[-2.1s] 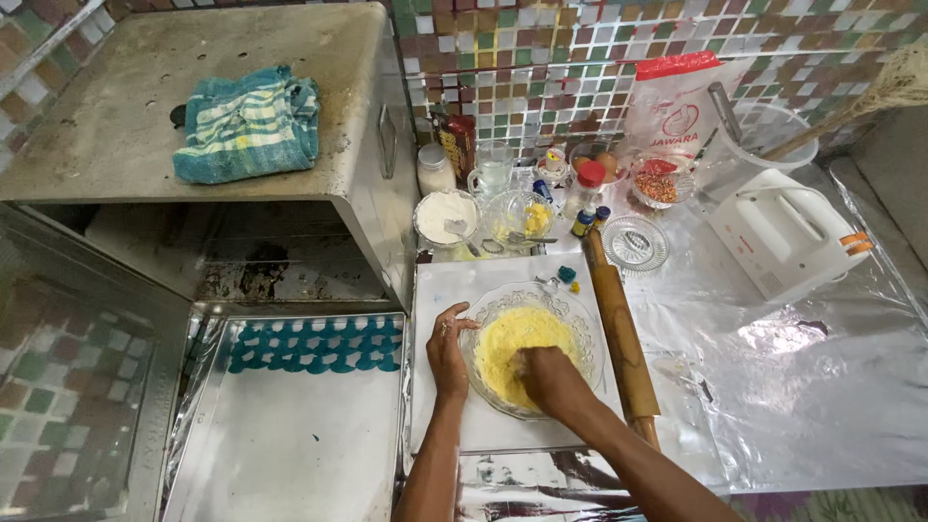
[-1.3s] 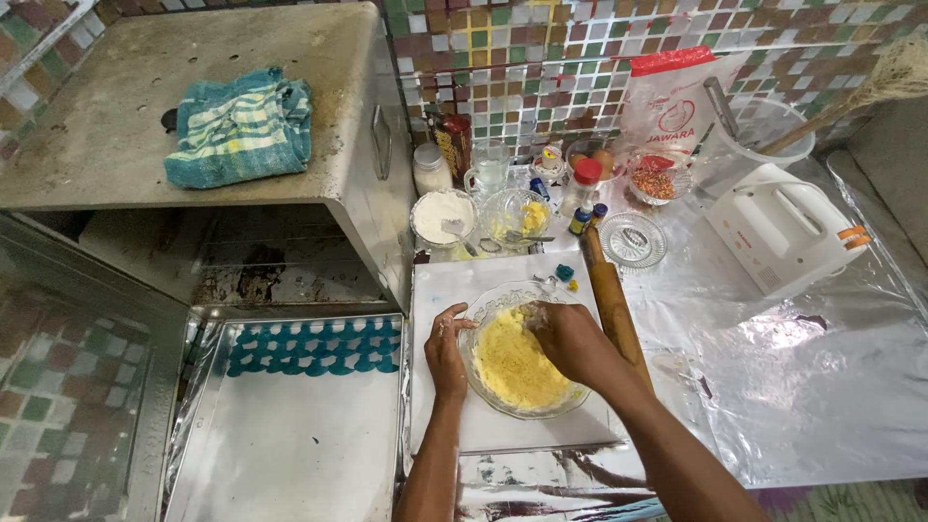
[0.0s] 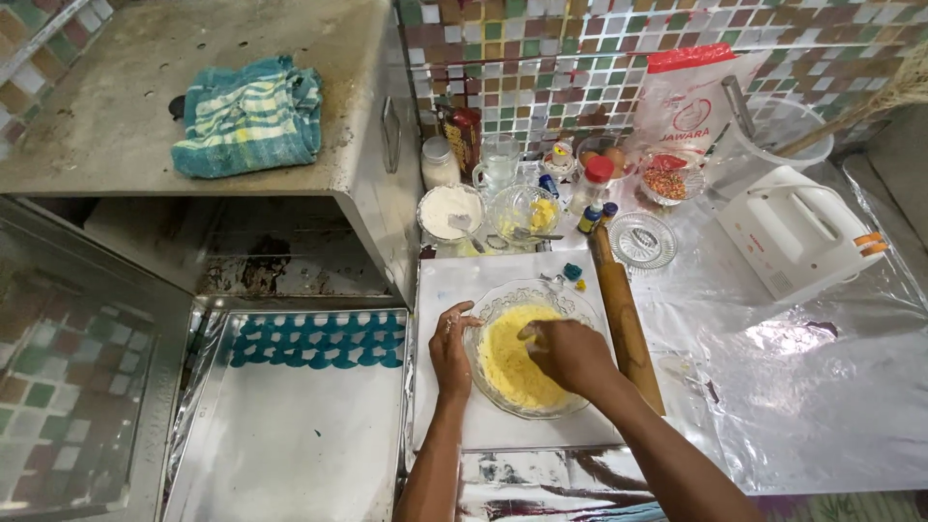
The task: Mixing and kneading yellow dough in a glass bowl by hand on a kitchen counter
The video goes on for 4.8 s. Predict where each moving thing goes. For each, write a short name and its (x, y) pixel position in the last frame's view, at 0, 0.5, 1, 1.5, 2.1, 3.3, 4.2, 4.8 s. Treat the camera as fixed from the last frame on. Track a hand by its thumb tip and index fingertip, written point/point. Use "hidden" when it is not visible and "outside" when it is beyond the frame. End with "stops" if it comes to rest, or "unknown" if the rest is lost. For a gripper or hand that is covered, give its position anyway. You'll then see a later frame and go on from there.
metal spoon: (465, 229) (465, 229) (470, 230) (480, 221) (479, 231) (548, 338) (472, 230) (465, 231)
right hand: (529, 352)/(528, 330) (508, 300)/(514, 300) (482, 246)/(498, 257) (493, 237)/(502, 238) (494, 232)/(500, 241) (595, 338)/(596, 339) (500, 231)/(499, 248) (500, 385)/(490, 353)

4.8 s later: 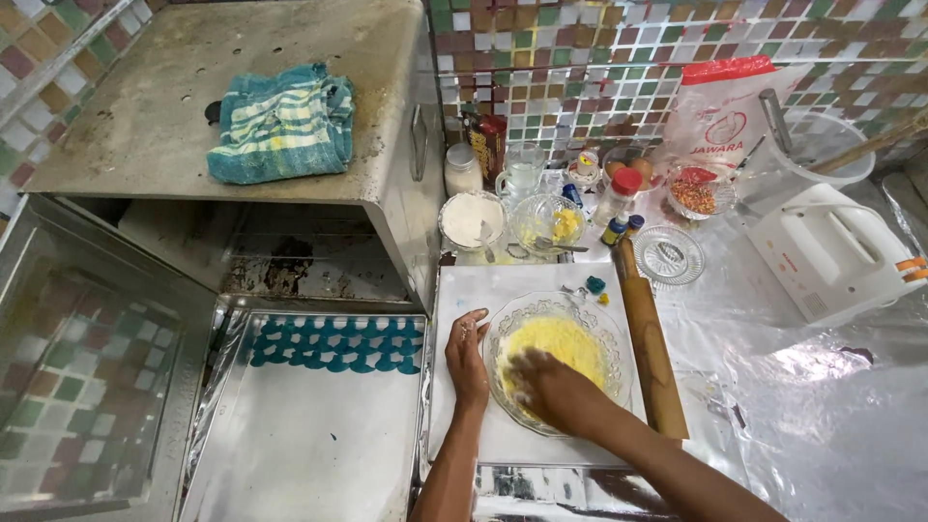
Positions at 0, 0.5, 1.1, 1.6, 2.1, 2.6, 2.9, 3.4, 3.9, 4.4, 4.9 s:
right hand: (517, 396)/(507, 363) (568, 382)/(566, 338) (549, 370)/(553, 352) (558, 375)/(554, 380) (555, 395)/(556, 390) (508, 384)/(511, 355) (562, 400)/(552, 379) (549, 396)/(540, 375) (520, 400)/(515, 369) (567, 360)/(562, 355) (567, 413)/(560, 394)

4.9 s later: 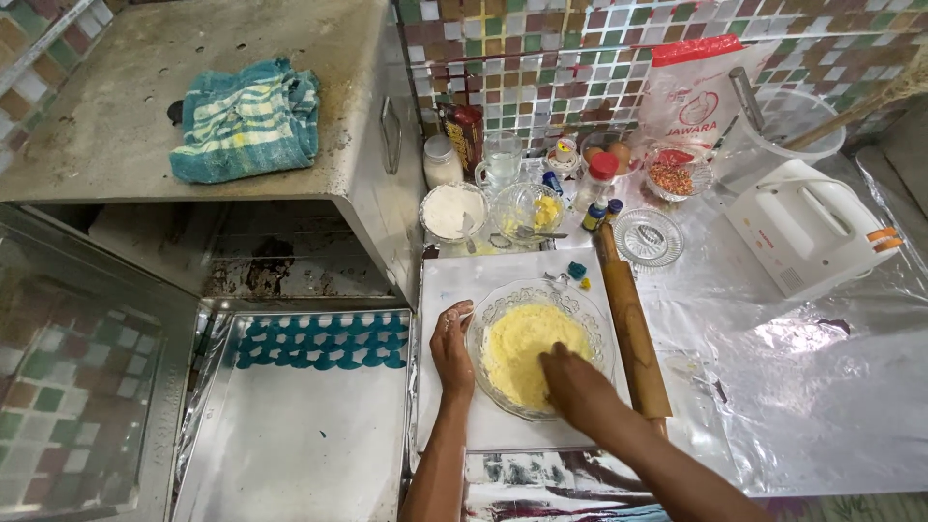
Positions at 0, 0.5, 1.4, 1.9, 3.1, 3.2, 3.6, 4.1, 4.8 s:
right hand: (554, 399)/(547, 381) (504, 370)/(507, 339) (522, 356)/(514, 332) (543, 389)/(545, 372) (508, 383)/(502, 370) (510, 373)/(514, 367) (490, 377)/(486, 357) (553, 365)/(556, 342) (518, 397)/(525, 353)

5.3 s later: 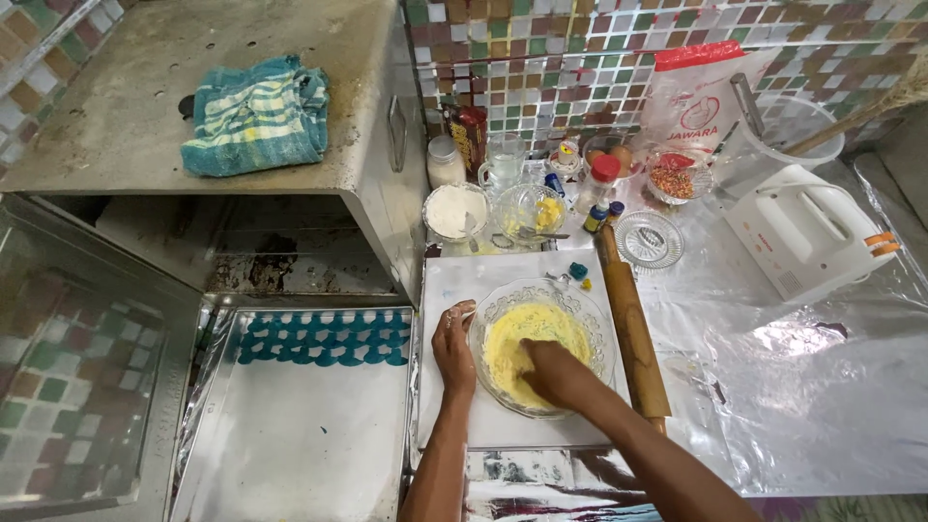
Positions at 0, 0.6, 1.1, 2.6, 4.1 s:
right hand: (525, 379)/(523, 352) (560, 335)/(554, 321) (536, 348)/(532, 330) (532, 377)/(520, 365) (544, 352)/(547, 339)

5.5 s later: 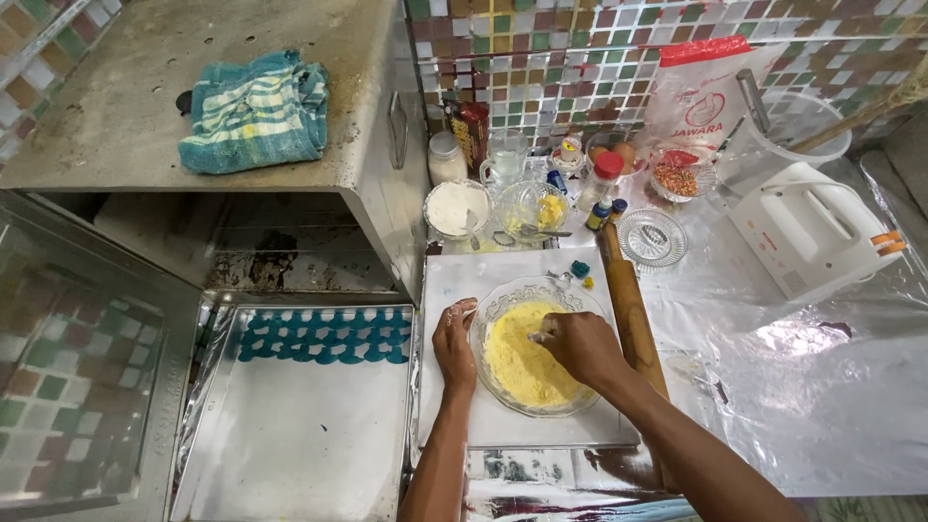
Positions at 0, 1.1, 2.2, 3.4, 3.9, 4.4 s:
right hand: (541, 341)/(552, 342) (541, 340)/(548, 313) (555, 399)/(551, 377) (558, 334)/(552, 332) (532, 390)/(528, 349) (541, 338)/(542, 334)

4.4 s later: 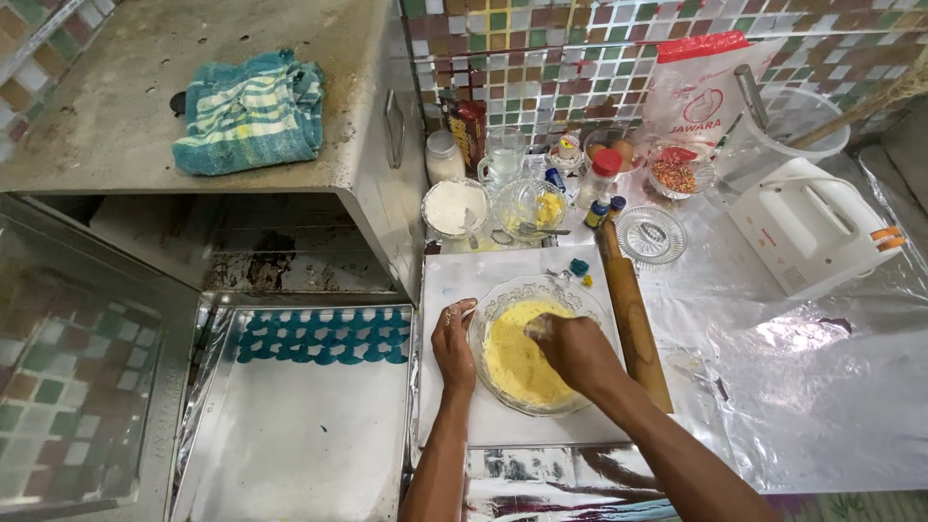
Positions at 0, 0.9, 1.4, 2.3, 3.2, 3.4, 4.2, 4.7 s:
right hand: (541, 336)/(542, 333) (552, 334)/(550, 325) (529, 355)/(525, 330) (550, 356)/(544, 334) (552, 191)/(549, 203) (539, 168)/(532, 181) (484, 157)/(484, 161) (515, 163)/(506, 174)

